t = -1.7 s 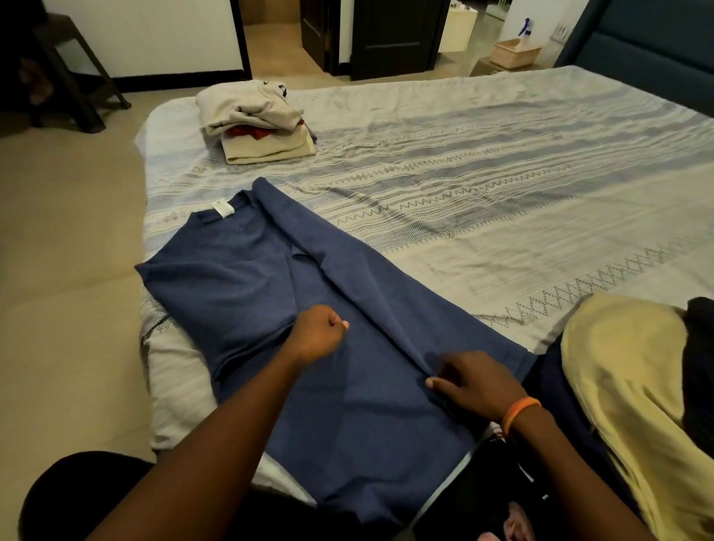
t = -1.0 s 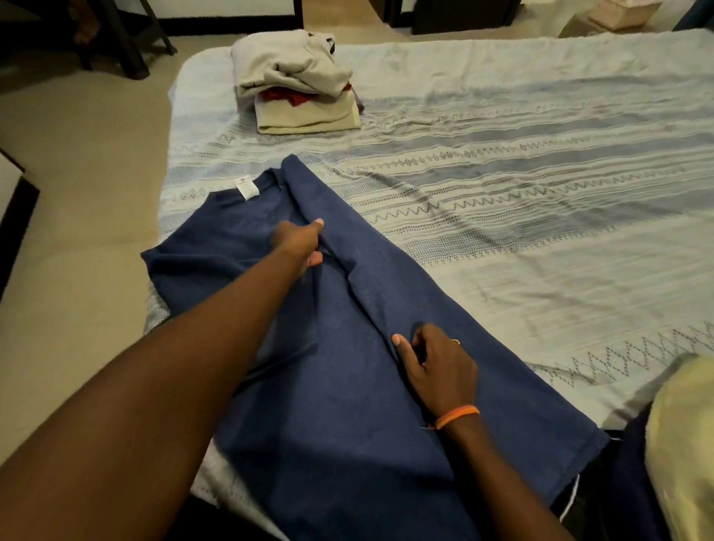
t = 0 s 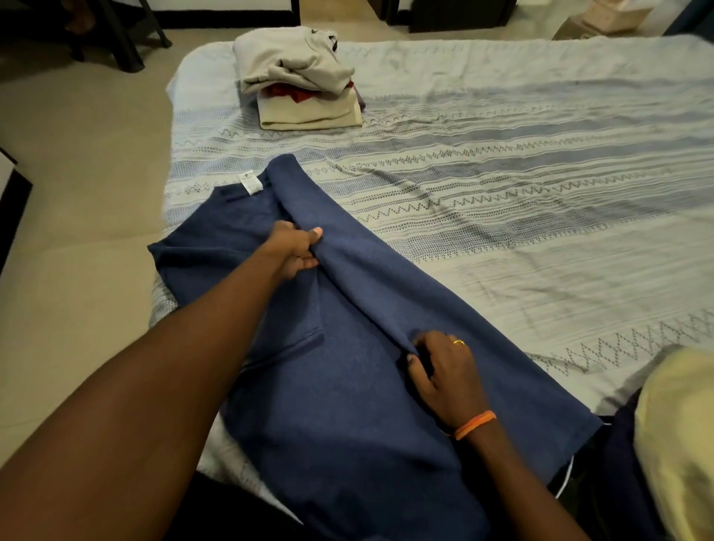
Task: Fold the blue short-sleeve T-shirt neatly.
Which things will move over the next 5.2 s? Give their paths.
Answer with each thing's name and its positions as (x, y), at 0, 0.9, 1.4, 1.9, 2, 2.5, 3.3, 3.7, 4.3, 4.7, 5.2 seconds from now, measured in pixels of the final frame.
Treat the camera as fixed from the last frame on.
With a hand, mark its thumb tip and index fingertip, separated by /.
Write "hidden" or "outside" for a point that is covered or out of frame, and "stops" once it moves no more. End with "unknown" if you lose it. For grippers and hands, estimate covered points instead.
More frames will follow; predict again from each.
blue short-sleeve T-shirt: (351, 351) (346, 367) (339, 358) (362, 357) (366, 349) (372, 344) (385, 336) (389, 344) (392, 352) (401, 356) (398, 359)
left hand: (321, 231)/(311, 232) (214, 319)/(185, 325) (214, 310)/(205, 306) (234, 267)/(199, 258) (251, 252)/(216, 233) (289, 292)/(300, 287) (294, 257)/(299, 240) (353, 322)/(348, 299) outside/(473, 504) outside (470, 487)/(462, 482)
right hand: (411, 357)/(419, 354) (308, 487)/(338, 463) outside/(332, 494) (434, 470)/(423, 467) (472, 462)/(452, 451) (426, 458)/(454, 478) (497, 471)/(477, 478) (518, 506)/(476, 477) (572, 450)/(582, 455) (571, 451)/(577, 465) (560, 428)/(567, 445)

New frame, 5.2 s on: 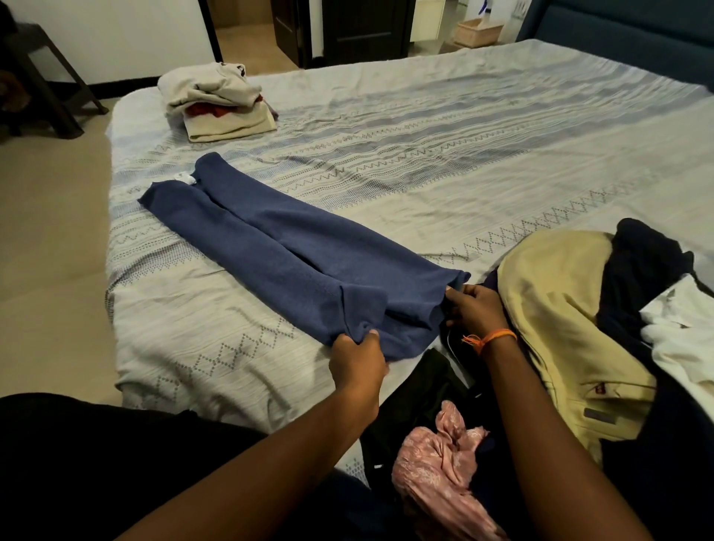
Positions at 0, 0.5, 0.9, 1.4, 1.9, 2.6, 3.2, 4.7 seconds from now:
blue short-sleeve T-shirt: (307, 257) (315, 259) (310, 260) (304, 261) (272, 232) (268, 241) (267, 236) (235, 277)
left hand: (373, 332)/(368, 331) (411, 364)/(398, 346) (421, 339)/(416, 339) (388, 376)/(394, 360) (287, 258)/(284, 252) (242, 251)/(240, 251) (224, 240)/(219, 241) (189, 332)/(165, 336)
right hand: (442, 289)/(449, 299) (452, 294)/(463, 304) (447, 277)/(459, 296) (446, 299)/(467, 272) (356, 195)/(358, 201) (336, 219)/(344, 207) (334, 197)/(339, 204) (319, 299)/(319, 292)

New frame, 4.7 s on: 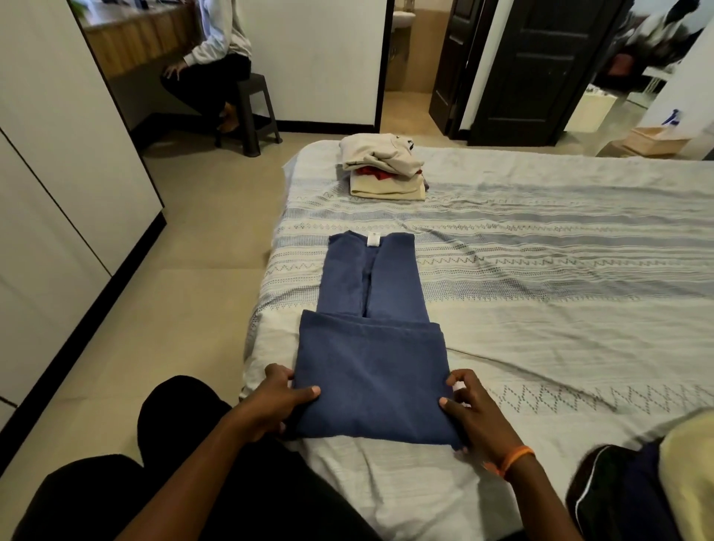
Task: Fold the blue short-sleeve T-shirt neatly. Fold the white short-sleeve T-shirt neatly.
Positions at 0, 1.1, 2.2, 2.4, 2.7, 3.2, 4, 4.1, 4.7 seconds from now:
blue short-sleeve T-shirt: (371, 346) (374, 280) (363, 295) (363, 296) (362, 273) (379, 160) (375, 155) (381, 154) (381, 154)
left hand: (319, 383)/(296, 376) (326, 232)/(320, 243) (294, 248)/(304, 243) (336, 230)/(326, 238) (341, 204)/(342, 210) (370, 97)/(374, 103) (387, 103)/(391, 103) (394, 100)/(398, 102) (440, 153)/(450, 158)
right hand: (443, 399)/(445, 391) (415, 246)/(415, 262) (393, 317)/(384, 296) (389, 281)/(395, 287) (377, 232)/(389, 240) (372, 118)/(387, 128) (396, 135)/(406, 150) (403, 131)/(411, 144) (451, 192)/(453, 191)

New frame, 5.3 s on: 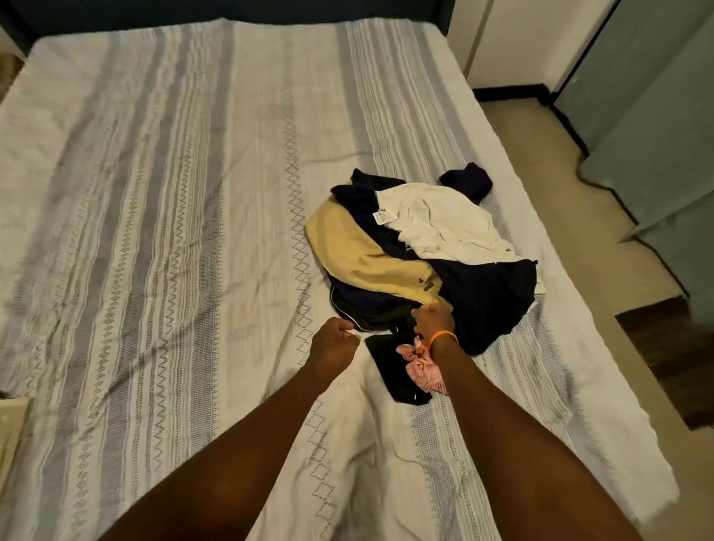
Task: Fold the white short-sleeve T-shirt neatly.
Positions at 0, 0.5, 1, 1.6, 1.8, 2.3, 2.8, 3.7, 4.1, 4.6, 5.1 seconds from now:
white T-shirt with mountain print: (444, 223) (444, 223) (444, 223) (412, 273) (393, 283) (307, 326) (260, 347) (169, 358) (230, 348) (189, 340) (202, 354)
left hand: (356, 338)/(353, 330) (357, 313)/(357, 307) (368, 306)/(368, 301) (396, 268)/(387, 254) (329, 278)/(338, 275) (112, 300)/(88, 292) outside (32, 334)/(64, 332) (101, 421)/(110, 389) outside outside
right hand: (412, 315)/(416, 319) (416, 270)/(415, 268) (452, 250)/(448, 247) (392, 236)/(379, 240) (376, 321)/(382, 299) (436, 229)/(429, 217) (301, 246)/(323, 259) (124, 370)/(94, 263) (76, 315)/(68, 323) (29, 353)/(18, 346) outside

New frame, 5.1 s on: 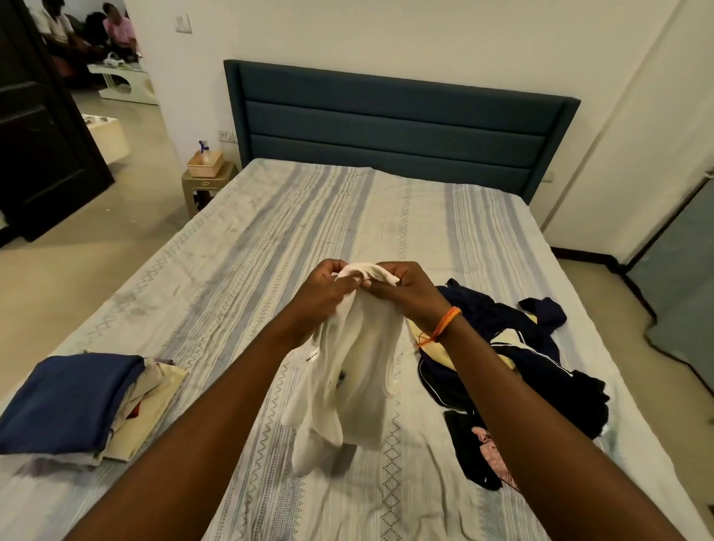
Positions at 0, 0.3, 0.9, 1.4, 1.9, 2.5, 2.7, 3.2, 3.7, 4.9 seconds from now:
white T-shirt with mountain print: (351, 363) (370, 339) (364, 353) (371, 354) (364, 346) (338, 344) (343, 339) (348, 236) (340, 218) (308, 373)
left hand: (366, 284)/(360, 280) (338, 362)/(330, 364) (253, 314)/(260, 304) (289, 347)/(276, 329) (287, 283)/(280, 253) (279, 276)/(283, 273) (285, 261)/(281, 268) (271, 120)/(275, 121) (269, 150)/(255, 155) (252, 441)/(256, 448)
right hand: (365, 281)/(359, 274) (389, 237)/(382, 232) (459, 246)/(474, 272) (476, 265)/(472, 275) (476, 254)/(492, 278) (432, 256)/(423, 265) (425, 256)/(419, 261) (425, 142)/(418, 153) (444, 164)/(431, 170) (370, 444)/(371, 459)

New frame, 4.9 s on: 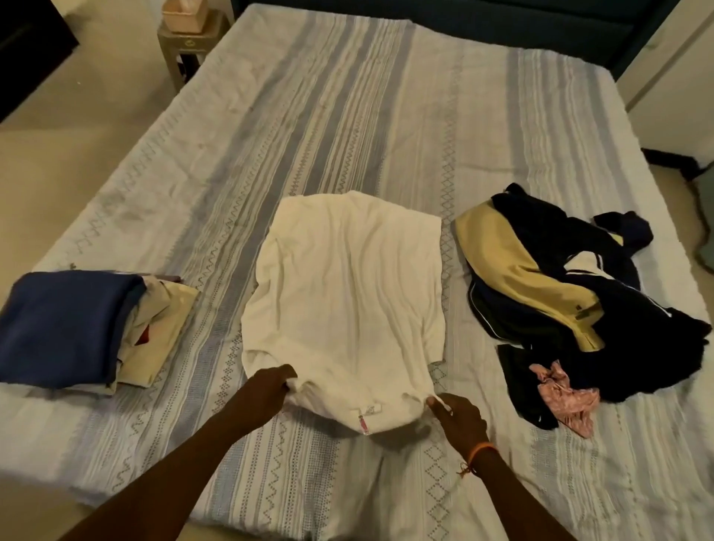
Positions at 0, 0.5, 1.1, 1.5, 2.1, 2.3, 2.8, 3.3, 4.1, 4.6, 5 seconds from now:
white T-shirt with mountain print: (348, 307) (354, 284) (351, 278) (350, 280) (350, 279) (350, 279) (346, 283) (326, 284) (330, 281) (336, 282) (337, 286)
left hand: (284, 388)/(290, 395) (298, 286)/(274, 274) (263, 354)/(264, 364) (252, 359)/(255, 358) (256, 359)/(252, 358) (258, 361)/(255, 359) (264, 355)/(256, 353) (262, 367)/(259, 366) stops
right hand: (427, 394)/(425, 408) (432, 289)/(436, 297) (432, 353)/(431, 356) (482, 360)/(476, 369) (453, 371)/(457, 376) (463, 382)/(462, 381) (364, 304)/(362, 295) (273, 228)/(261, 224) (288, 213)/(281, 213) (303, 229)/(297, 225) (313, 217)/(300, 209)

